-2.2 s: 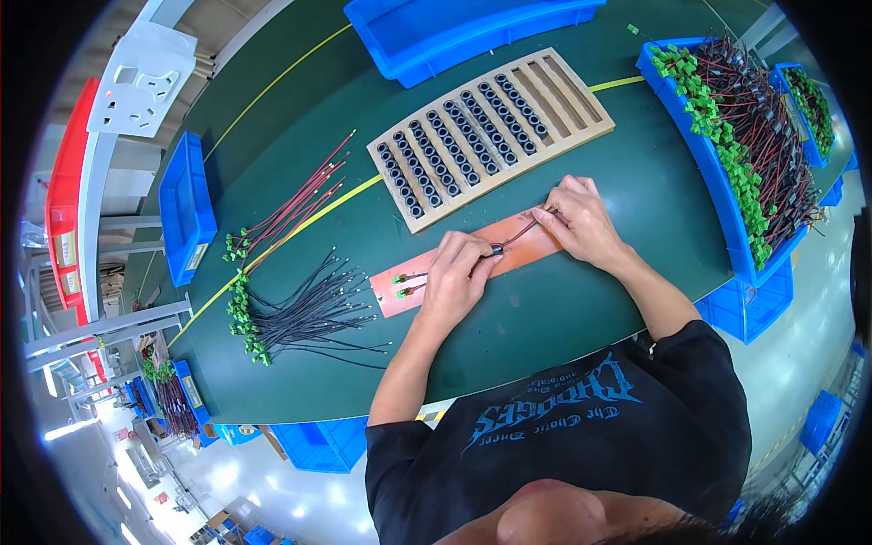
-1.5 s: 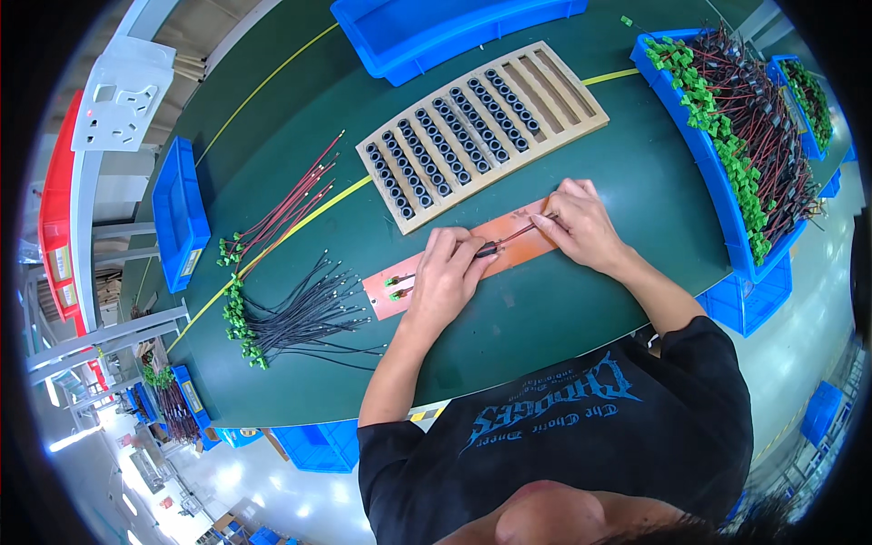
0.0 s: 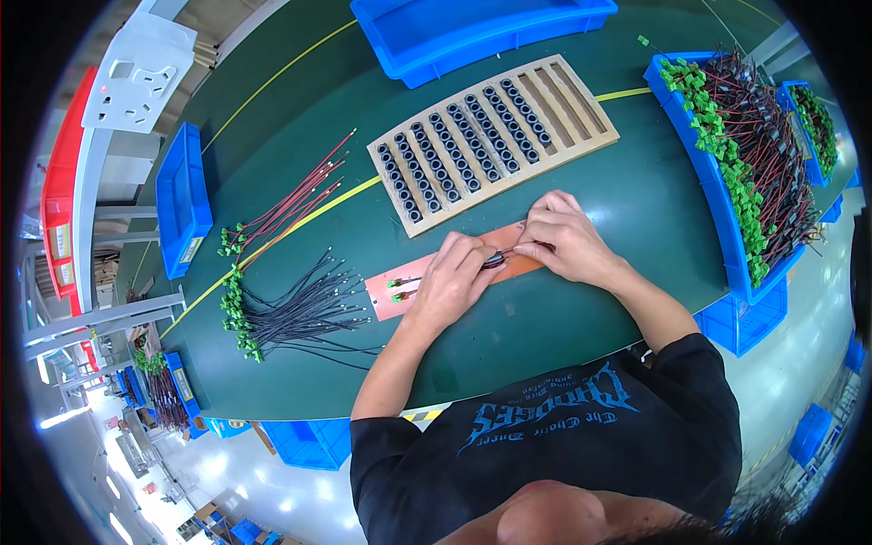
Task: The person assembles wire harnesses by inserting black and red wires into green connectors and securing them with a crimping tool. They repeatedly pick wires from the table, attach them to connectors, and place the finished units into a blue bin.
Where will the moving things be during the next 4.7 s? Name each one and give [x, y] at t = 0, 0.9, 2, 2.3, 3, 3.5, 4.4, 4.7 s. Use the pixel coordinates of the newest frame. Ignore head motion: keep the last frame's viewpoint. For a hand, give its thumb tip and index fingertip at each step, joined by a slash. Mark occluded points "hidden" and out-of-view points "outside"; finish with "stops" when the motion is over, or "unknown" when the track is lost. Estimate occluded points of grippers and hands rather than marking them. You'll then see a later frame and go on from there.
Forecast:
red and black wire harness with ferrite core and green connectors: [493, 259] [496, 256] [481, 258] [483, 256] [494, 269] [512, 271] [524, 272] [533, 293]
left hand: [498, 269]/[494, 251] [499, 268]/[496, 248] [475, 260]/[474, 234] [475, 258]/[472, 231] [493, 284]/[496, 268] [503, 273]/[521, 268] [522, 281]/[534, 271] [530, 296]/[543, 286]
right hand: [523, 252]/[531, 244] [523, 251]/[534, 242] [494, 276]/[499, 266] [499, 267]/[503, 250] [517, 241]/[522, 187] [538, 198]/[516, 216] [524, 244]/[509, 255] [543, 225]/[525, 231]

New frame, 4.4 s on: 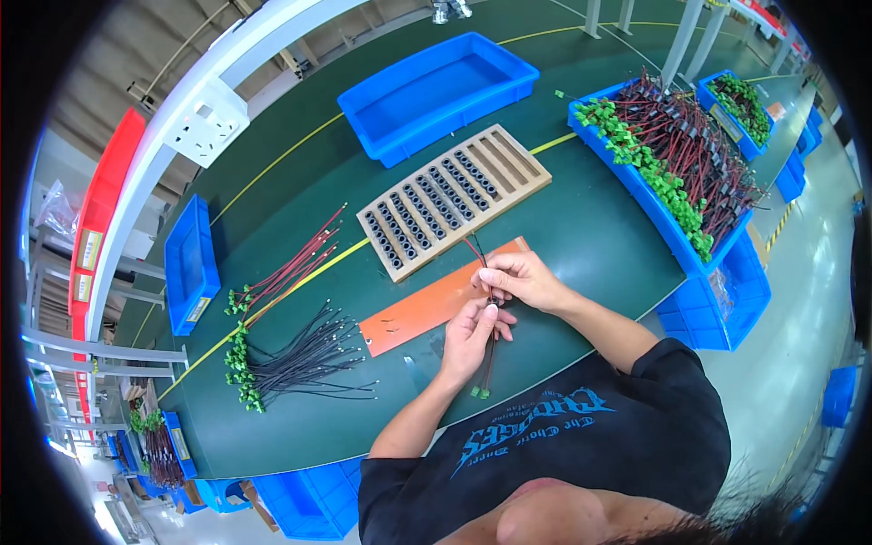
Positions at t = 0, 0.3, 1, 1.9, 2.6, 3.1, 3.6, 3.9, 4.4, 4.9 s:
red and black wire harness with ferrite core and green connectors: [492, 298] [501, 313] [483, 302] [496, 310] [518, 309] [523, 307] [719, 139] [713, 145] hidden hidden
left hand: [492, 308]/[502, 301] [500, 319]/[511, 311] [481, 310]/[494, 304] [497, 315]/[505, 305] [509, 313]/[534, 318] [510, 324]/[524, 323] [512, 330]/[515, 325] [519, 336]/[519, 330] [523, 333]/[523, 327] [360, 397]/[351, 381]
right hand: [486, 272]/[477, 286] [497, 252]/[485, 262] [502, 247]/[490, 257] [507, 242]/[491, 239] [505, 257]/[505, 274] [522, 285]/[517, 300] [719, 120]/[719, 133] [717, 131]/[724, 145] [517, 176]/[518, 168] [503, 191]/[510, 184]

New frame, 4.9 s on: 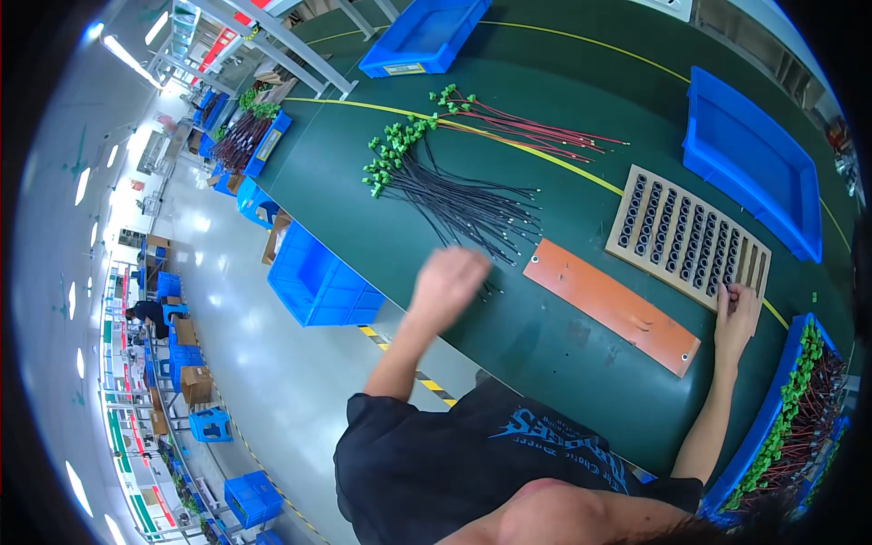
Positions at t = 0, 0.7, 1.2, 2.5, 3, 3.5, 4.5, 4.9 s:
red and black wire pair with green connectors: hidden hidden hidden [374, 84] [634, 287] [653, 330] [654, 324] [661, 323]
black cylindrical ferrite core: [725, 283] [725, 283] [725, 283] [739, 286] [723, 331] [694, 340] [678, 348] [689, 330]
left hand: [475, 281]/[485, 264] [348, 140]/[353, 135] [429, 74]/[450, 56] [355, 55]/[362, 46] [632, 290]/[622, 292] [654, 334]/[644, 340] [658, 324]/[645, 334] [657, 324]/[646, 333]
right hand: [724, 287]/[732, 289] [723, 283]/[730, 287] [724, 283]/[733, 286] [737, 281]/[741, 281] [724, 331]/[717, 316] [697, 340]/[688, 327] [682, 348]/[684, 331] [692, 332]/[686, 316]

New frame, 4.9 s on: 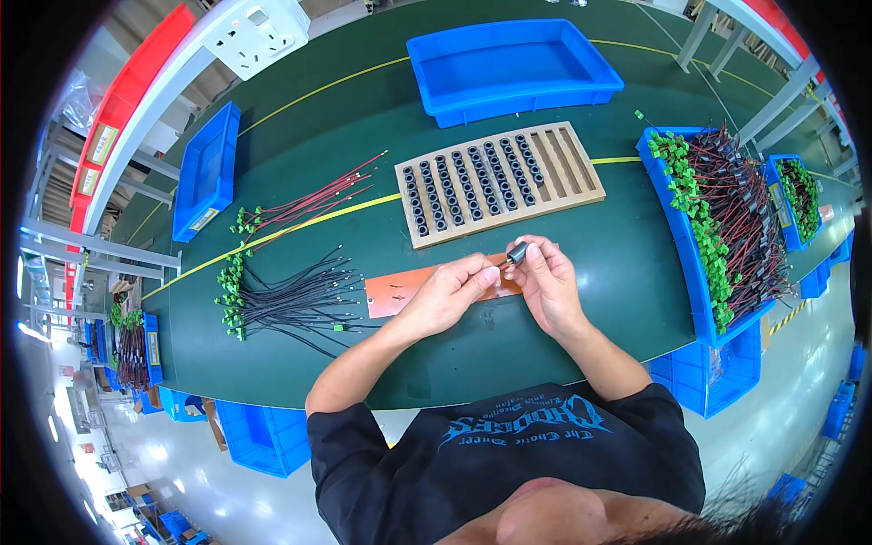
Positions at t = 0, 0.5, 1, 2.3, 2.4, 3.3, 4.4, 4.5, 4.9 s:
red and black wire pair with green connectors: [499, 267] [494, 264] [482, 277] [490, 282] [487, 280] [460, 275] stops
black cylindrical ferrite core: [518, 253] [516, 252] [512, 260] [459, 302] [455, 295] [432, 286] stops
left hand: [493, 271]/[496, 284] [490, 267]/[497, 276] [488, 283]/[486, 239] [440, 312]/[439, 308] [431, 314]/[431, 301] [384, 294]/[386, 280] [388, 302]/[386, 292] stops
right hand: [533, 249]/[518, 242] [534, 248]/[517, 243] [525, 256]/[514, 241] [476, 288]/[455, 286] [465, 290]/[445, 285] [441, 281]/[426, 269] [439, 283]/[426, 277] stops

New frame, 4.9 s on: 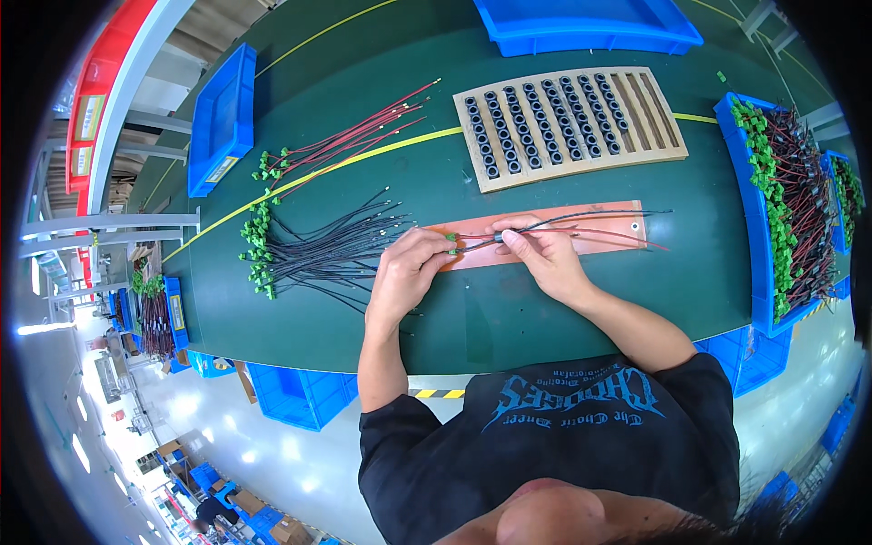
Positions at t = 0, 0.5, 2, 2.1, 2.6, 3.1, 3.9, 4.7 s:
red and black wire pair with green connectors: [534, 228] [529, 224] [520, 228] [537, 217] [537, 210] [536, 218] [543, 219] [552, 231]
black cylindrical ferrite core: [500, 237] [501, 238] [532, 236] [552, 216] [546, 208] [553, 213] [551, 217] [540, 234]
left hand: [450, 256]/[451, 243] [451, 253]/[454, 232] [498, 200]/[501, 194] [498, 200]/[501, 191] [503, 199]/[508, 190] [523, 231]/[520, 225] [541, 228]/[535, 229] [542, 244]/[537, 219]
right hand: [508, 239]/[494, 230] [502, 232]/[499, 224] [537, 239]/[534, 218] [553, 223]/[551, 203] [560, 206]/[551, 197] [558, 208]/[564, 200] [566, 219]/[558, 194] [602, 208]/[608, 208]

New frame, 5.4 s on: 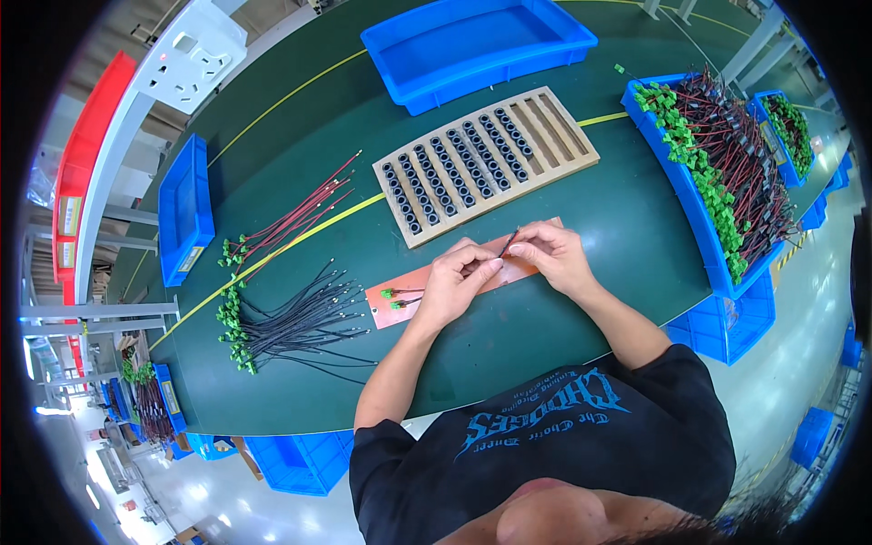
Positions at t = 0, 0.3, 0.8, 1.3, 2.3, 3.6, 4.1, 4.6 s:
red and black wire pair with green connectors: [500, 255] [500, 256] [498, 252] [497, 252] [501, 258] [482, 270] [483, 271] [491, 265]
left hand: [498, 264]/[499, 261] [495, 265]/[498, 260] [489, 261]/[493, 256] [487, 263]/[489, 257] [494, 266]/[497, 263] [436, 259]/[435, 244] [477, 289]/[468, 269] [486, 279]/[477, 273]
right hand: [517, 243]/[512, 241] [515, 244]/[509, 243] [515, 242]/[506, 244] [517, 239]/[504, 245] [512, 247]/[500, 254] [510, 249]/[520, 250] [515, 253]/[525, 252] [521, 247]/[530, 247]

